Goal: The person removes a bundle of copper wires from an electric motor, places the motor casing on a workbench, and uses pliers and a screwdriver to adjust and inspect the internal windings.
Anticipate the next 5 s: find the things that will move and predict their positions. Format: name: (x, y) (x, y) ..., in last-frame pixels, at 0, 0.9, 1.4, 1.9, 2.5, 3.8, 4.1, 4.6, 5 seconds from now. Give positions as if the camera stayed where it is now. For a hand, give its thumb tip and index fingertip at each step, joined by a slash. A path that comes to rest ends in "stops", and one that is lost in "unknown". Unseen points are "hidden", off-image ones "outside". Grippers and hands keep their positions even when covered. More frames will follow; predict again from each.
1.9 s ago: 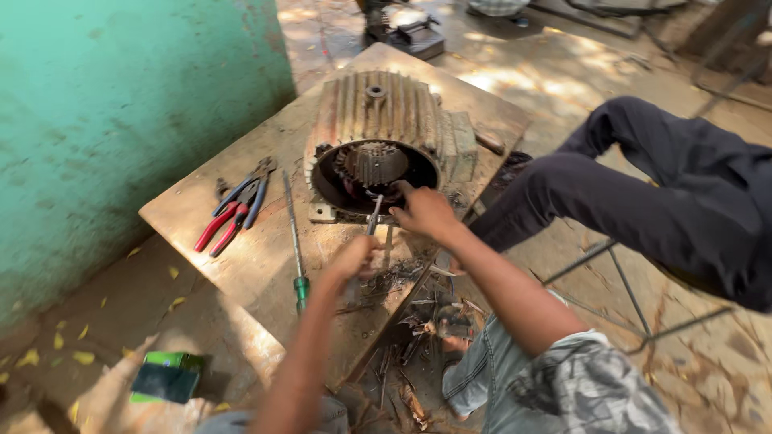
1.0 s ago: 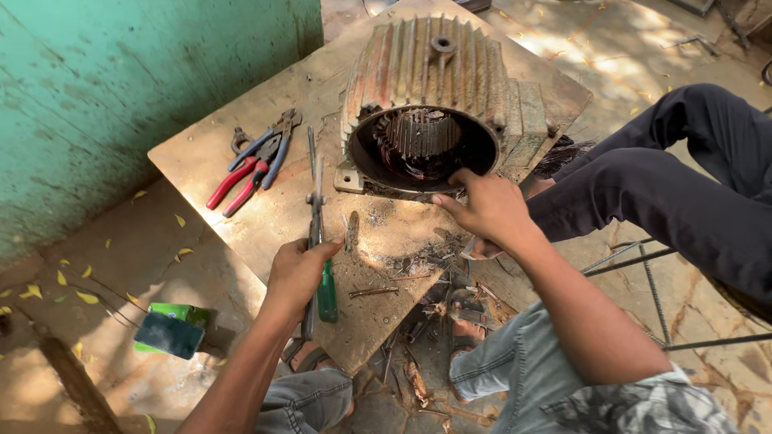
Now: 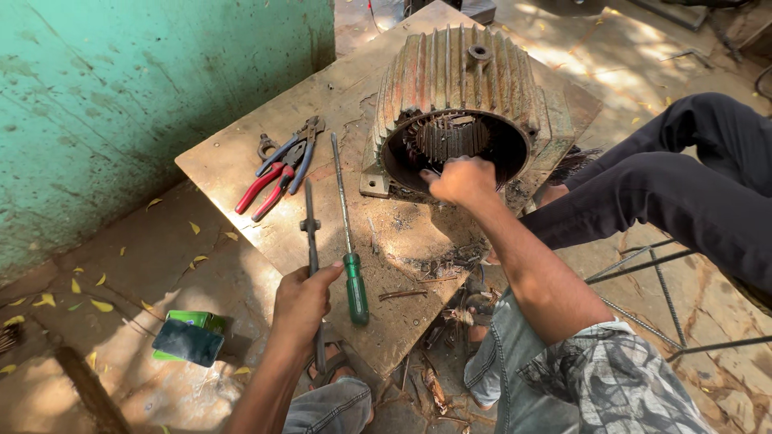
metal tin snips: (312, 253) (304, 246) (334, 243) (325, 251) (327, 250) (289, 243) (292, 250) (306, 250) (306, 249)
bundle of copper winding wires: (444, 166) (428, 191) (464, 197) (478, 189) (473, 193) (471, 193) (467, 192) (475, 192) (477, 197)
left hand: (337, 264)/(333, 279) (334, 255)/(325, 268) (360, 251)/(351, 262) (352, 261)/(342, 274) (353, 261)/(344, 273) (307, 260)/(286, 270) (308, 271)/(287, 278) (316, 270)/(290, 277) (309, 246)/(292, 259)
right hand: (424, 175)/(456, 192) (394, 207)/(403, 217) (435, 202)/(433, 220) (450, 177)/(441, 200) (442, 182)/(433, 208) (431, 189)/(420, 215) (428, 190)/(450, 192) (441, 176)/(444, 196) (446, 181)/(448, 195)

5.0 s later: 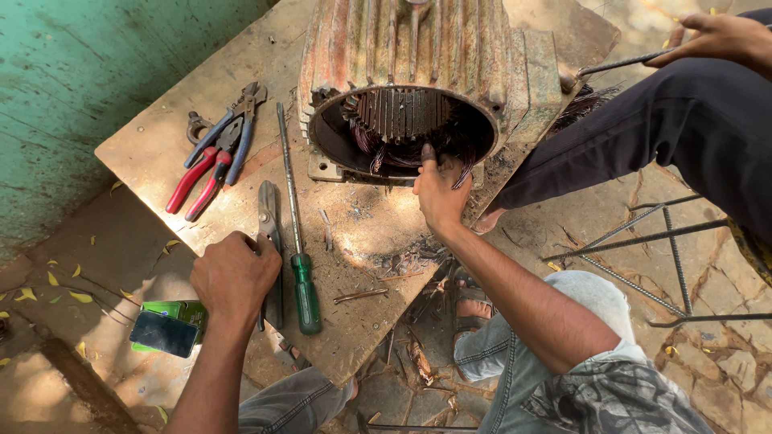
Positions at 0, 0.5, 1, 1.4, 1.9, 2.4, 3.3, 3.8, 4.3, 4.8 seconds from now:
bundle of copper winding wires: (462, 166) (460, 169) (455, 164) (454, 159) (454, 159) (454, 159) (446, 146) (443, 145) (450, 148) (436, 148)
left hand: (265, 237)/(249, 251) (275, 231)/(260, 245) (302, 247)/(281, 263) (309, 250)/(280, 267) (307, 241)/(280, 253) (311, 241)/(285, 258) (326, 267)/(308, 267) (325, 268)/(307, 269) stops
right hand: (426, 145)/(433, 159) (419, 161)/(415, 175) (413, 155)/(414, 167) (393, 178)/(389, 194) (382, 218)/(389, 232) (392, 223)/(410, 171) (449, 152)/(466, 169) (450, 148)/(457, 171) (461, 145)/(474, 153) (425, 168)/(455, 120)

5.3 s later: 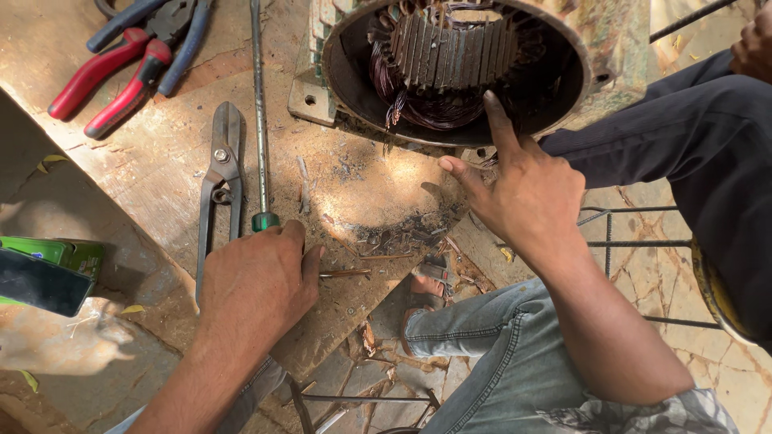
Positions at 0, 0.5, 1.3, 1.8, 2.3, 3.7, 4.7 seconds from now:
right hand: (443, 166)/(496, 91) (443, 174)/(487, 93) (428, 205)/(462, 116) (412, 192)/(451, 110) (393, 183)/(448, 103) (379, 181)/(429, 99) (373, 192)/(414, 101)

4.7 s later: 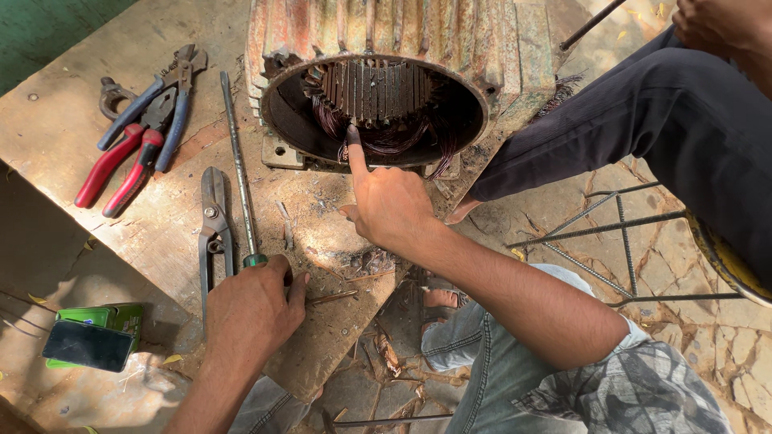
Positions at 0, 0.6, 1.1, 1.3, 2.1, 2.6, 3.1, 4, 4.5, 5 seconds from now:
right hand: (344, 216)/(363, 131) (345, 213)/(364, 133) (338, 236)/(366, 166) (341, 239)/(367, 168) (377, 224)/(390, 219) (437, 157)/(433, 170) (443, 155)/(441, 138) (393, 192)/(424, 163) (386, 209)/(437, 137) (386, 220)/(420, 154)

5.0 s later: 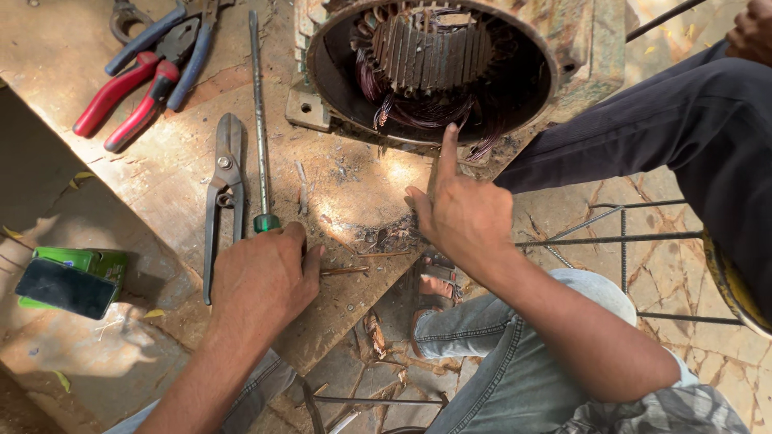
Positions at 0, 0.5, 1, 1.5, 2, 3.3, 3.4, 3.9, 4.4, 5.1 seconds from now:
left hand: (319, 251)/(293, 256) (321, 257)/(295, 262) (323, 258)/(297, 264) (323, 258)/(297, 265) (286, 229)/(254, 247) (265, 230)/(239, 244) (265, 230)/(239, 243) (265, 230)/(240, 243) (268, 231)/(247, 248) (268, 230)/(246, 243)
right hand: (408, 196)/(457, 131) (423, 183)/(455, 134) (418, 183)/(451, 147) (414, 188)/(449, 153) (396, 203)/(436, 124) (390, 208)/(429, 127) (390, 209)/(429, 128) (389, 208)/(428, 127) (409, 191)/(448, 129) (484, 130)/(480, 157)

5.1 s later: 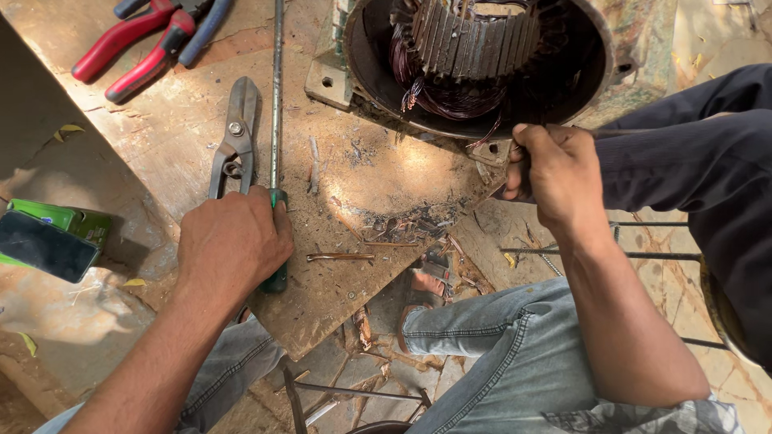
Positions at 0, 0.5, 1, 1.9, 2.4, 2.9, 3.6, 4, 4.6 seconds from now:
left hand: (283, 207)/(258, 218) (285, 206)/(260, 217) (288, 204)/(262, 216) (287, 205)/(261, 215) (288, 207)/(262, 214) (290, 209)/(267, 213) (293, 212)/(274, 208) (295, 213)/(276, 209) (300, 214)/(277, 211)
right hand: (519, 127)/(511, 155) (494, 134)/(483, 164) (462, 148)/(516, 82) (458, 177)/(504, 83) (453, 171)/(492, 86) (447, 178)/(482, 88) (431, 171)/(469, 87) (416, 170)/(464, 83) (399, 160)/(471, 81)

